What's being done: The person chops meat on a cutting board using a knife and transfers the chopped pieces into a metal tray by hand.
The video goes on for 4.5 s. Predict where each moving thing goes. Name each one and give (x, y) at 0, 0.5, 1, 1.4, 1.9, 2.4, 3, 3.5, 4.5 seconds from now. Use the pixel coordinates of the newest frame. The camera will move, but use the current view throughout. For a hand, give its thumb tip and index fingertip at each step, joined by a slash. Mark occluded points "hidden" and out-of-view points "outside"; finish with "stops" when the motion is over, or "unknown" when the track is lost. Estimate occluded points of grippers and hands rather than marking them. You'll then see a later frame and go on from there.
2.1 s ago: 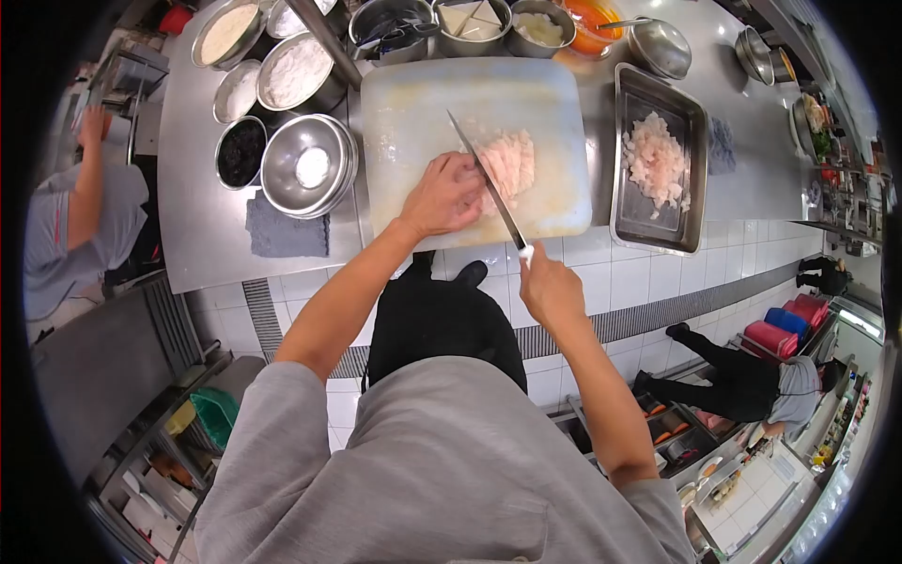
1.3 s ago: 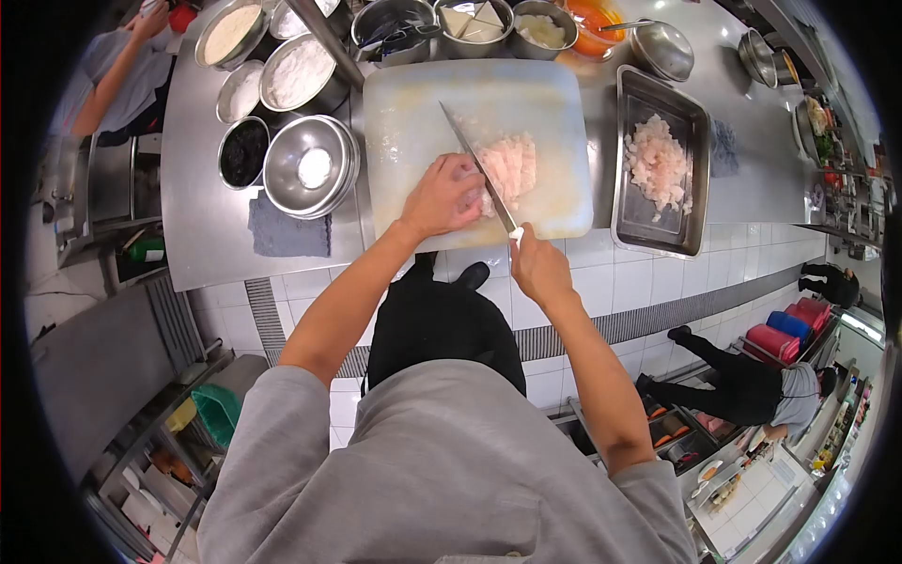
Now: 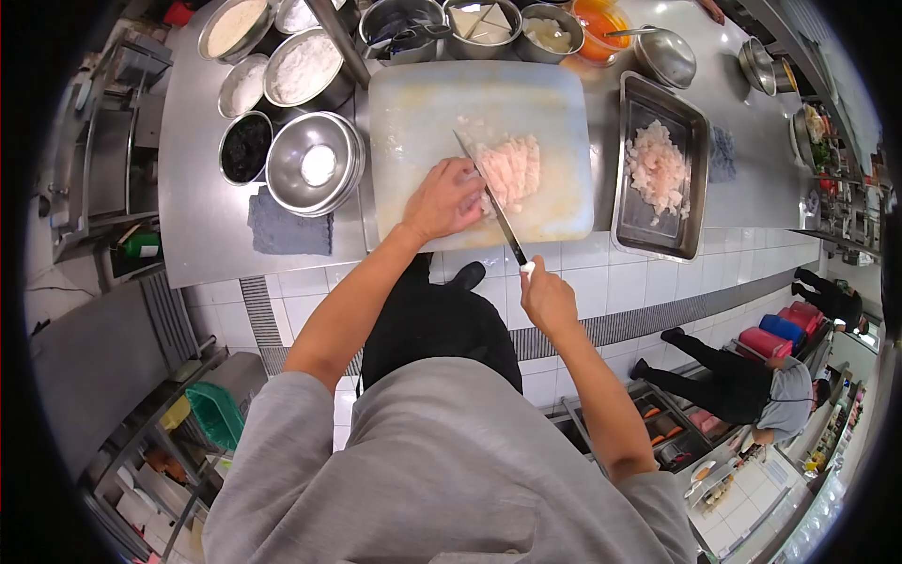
long knife with yellow handle: (506, 228) (497, 223) (507, 234) (496, 220) (498, 240) (487, 221) (485, 222) (489, 235) (477, 224)
left hand: (478, 199)/(481, 183) (468, 199)/(474, 188) (465, 195)/(472, 183) (464, 193)/(473, 179) (447, 200)/(463, 182) (448, 201)/(462, 183) (441, 205)/(458, 186) (439, 211)/(455, 197) (442, 210)/(450, 196)
right hand: (524, 268)/(536, 263) (515, 270)/(528, 267) (524, 274)/(537, 269) (513, 261)/(524, 254) (514, 288)/(526, 281) (505, 264)/(516, 258) (507, 264)/(519, 251) (513, 274)/(523, 264) (503, 265)/(513, 256)

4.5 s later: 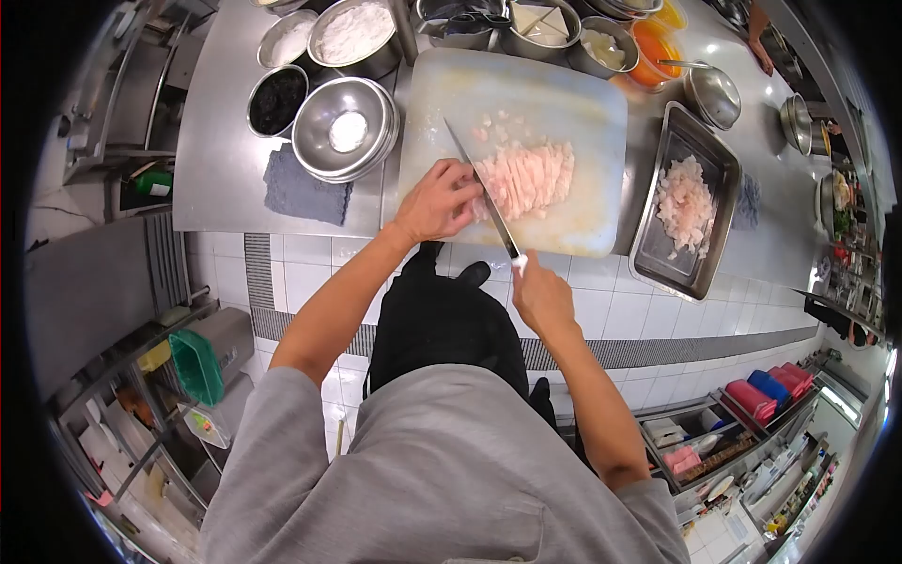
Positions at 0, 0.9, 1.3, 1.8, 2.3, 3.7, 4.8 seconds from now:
long knife with yellow handle: (499, 223) (502, 235) (505, 240) (487, 217) (507, 220) (550, 234) (596, 225)
handful of small meat scraps: (498, 127) (498, 127) (498, 127) (498, 127) (498, 127) (498, 127) (546, 133)
left hand: (466, 202)/(477, 189) (463, 200)/(472, 189) (460, 200)/(470, 189) (461, 201)/(471, 191) (453, 189)/(463, 175) (478, 189)/(471, 163) (525, 132)/(539, 115)
right hand: (517, 269)/(529, 263) (517, 277)/(531, 273) (521, 283)/(535, 275) (503, 258)/(514, 253) (522, 259)/(536, 252) (558, 281)/(570, 274) (598, 260)/(598, 266)

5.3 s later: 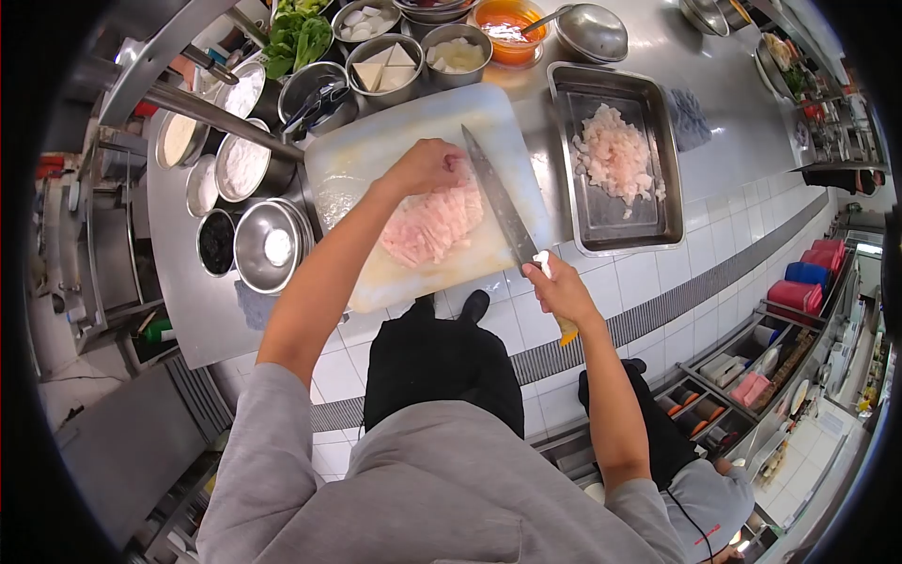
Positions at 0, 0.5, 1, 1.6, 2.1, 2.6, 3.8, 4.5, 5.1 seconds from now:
long knife with yellow handle: (516, 230) (518, 231) (521, 239) (543, 235) (641, 276) (539, 267) (512, 231) (470, 249) (521, 252)
portion of raw pink meat: (433, 223) (433, 223) (433, 223) (433, 223) (433, 223) (433, 223) (432, 221) (445, 195) (447, 183)
handful of small meat scraps: (454, 165) (464, 164) (467, 157) (509, 138) (596, 161) hidden hidden hidden hidden
left hand: (456, 174)/(460, 155) (466, 180)/(468, 155) (462, 177)/(472, 154) (513, 151)/(514, 133) (581, 177)/(597, 170) (471, 255)/(463, 248) (409, 233)/(374, 218) (448, 194)/(437, 162) (478, 193)/(425, 146)
right hand: (527, 264)/(531, 271) (528, 264)/(534, 273) (532, 269)/(537, 277) (541, 272)/(545, 280) (634, 307)/(635, 313) (548, 308)/(557, 306) (524, 274)/(534, 265) (448, 297)/(463, 286) (515, 302)/(531, 295)

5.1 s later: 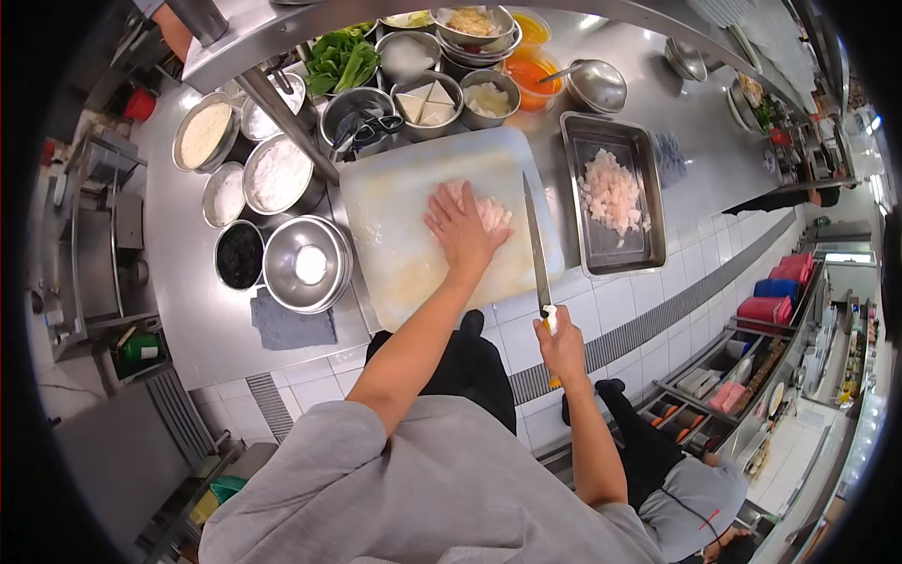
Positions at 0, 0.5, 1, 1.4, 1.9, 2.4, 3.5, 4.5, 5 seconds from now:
long knife with yellow handle: (541, 276) (545, 249) (550, 237) (549, 246) (545, 250) (534, 252) (528, 251) (533, 253) (511, 245)
portion of raw pink meat: (479, 214) (489, 227) (478, 237) (482, 238) (481, 239) (490, 233) (487, 233) stops
left hand: (504, 225)/(463, 180) (493, 249)/(487, 192) (491, 189)/(490, 180) (502, 200)/(502, 192) (497, 203)/(496, 194) (483, 202)/(476, 193) (472, 204)/(469, 196) stops
right hand: (538, 319)/(550, 312) (556, 287)/(562, 273) (566, 267)/(575, 266) (569, 281)/(578, 275) (566, 285)/(573, 275) (564, 287)/(569, 278) (559, 288)/(566, 278) (564, 285)/(570, 275) (535, 273)/(542, 265)

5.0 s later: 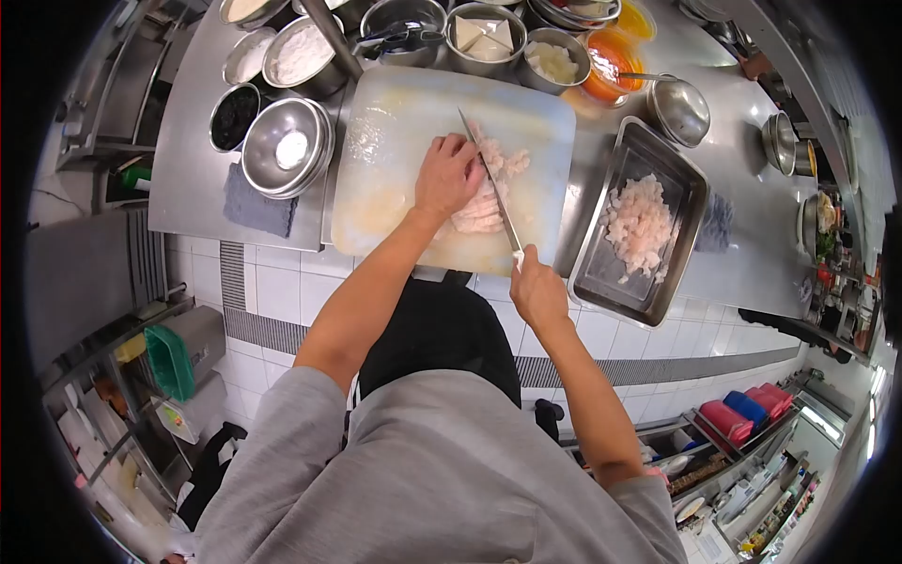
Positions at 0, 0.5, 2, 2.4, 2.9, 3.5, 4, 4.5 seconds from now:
long knife with yellow handle: (506, 220) (514, 218) (507, 228) (497, 219) (495, 218) (497, 226) (503, 240) (489, 218)
left hand: (475, 158)/(474, 147) (465, 160)/(467, 148) (456, 162)/(456, 152) (464, 162)/(463, 152) (465, 163)/(465, 153) stops
right hand: (515, 261)/(528, 257) (530, 267)/(543, 259) (521, 274)/(536, 272) (512, 269)/(524, 260) (509, 267)/(521, 261) (510, 272)/(522, 264) (517, 285)/(532, 277) (500, 260)/(514, 252)

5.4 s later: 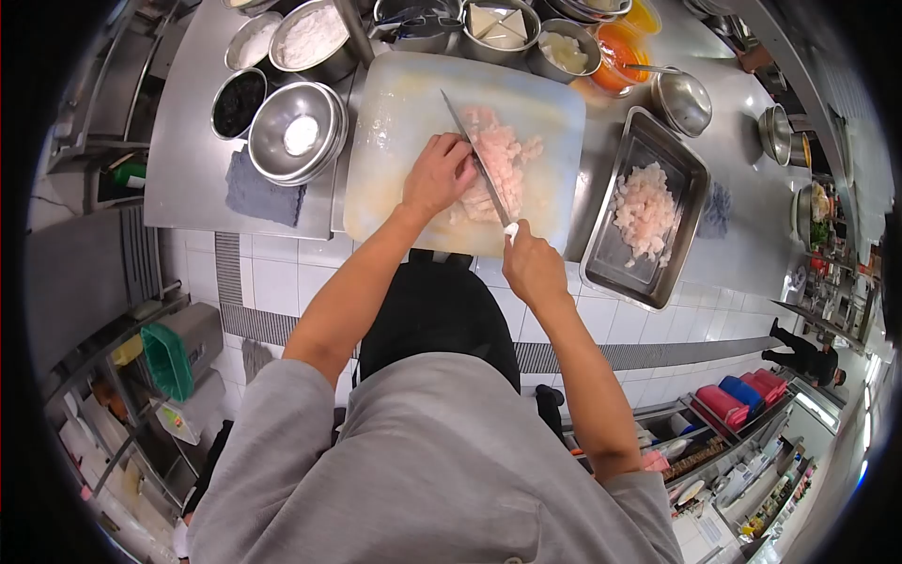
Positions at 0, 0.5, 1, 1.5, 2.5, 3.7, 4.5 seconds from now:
long knife with yellow handle: (495, 197) (507, 231) (506, 233) (487, 203) (495, 237) (482, 227) (467, 212)
left hand: (469, 158)/(469, 146) (468, 157)/(467, 145) (461, 163)/(462, 153) (461, 166)/(462, 152) (457, 171)/(458, 158) (450, 175)/(450, 164) (440, 177)/(441, 168)
right hand: (510, 239)/(520, 231) (519, 270)/(530, 260) (525, 281)/(535, 273) (502, 248)/(512, 245) (512, 280)/(524, 274) (491, 266)/(504, 260) (481, 252)/(494, 244)

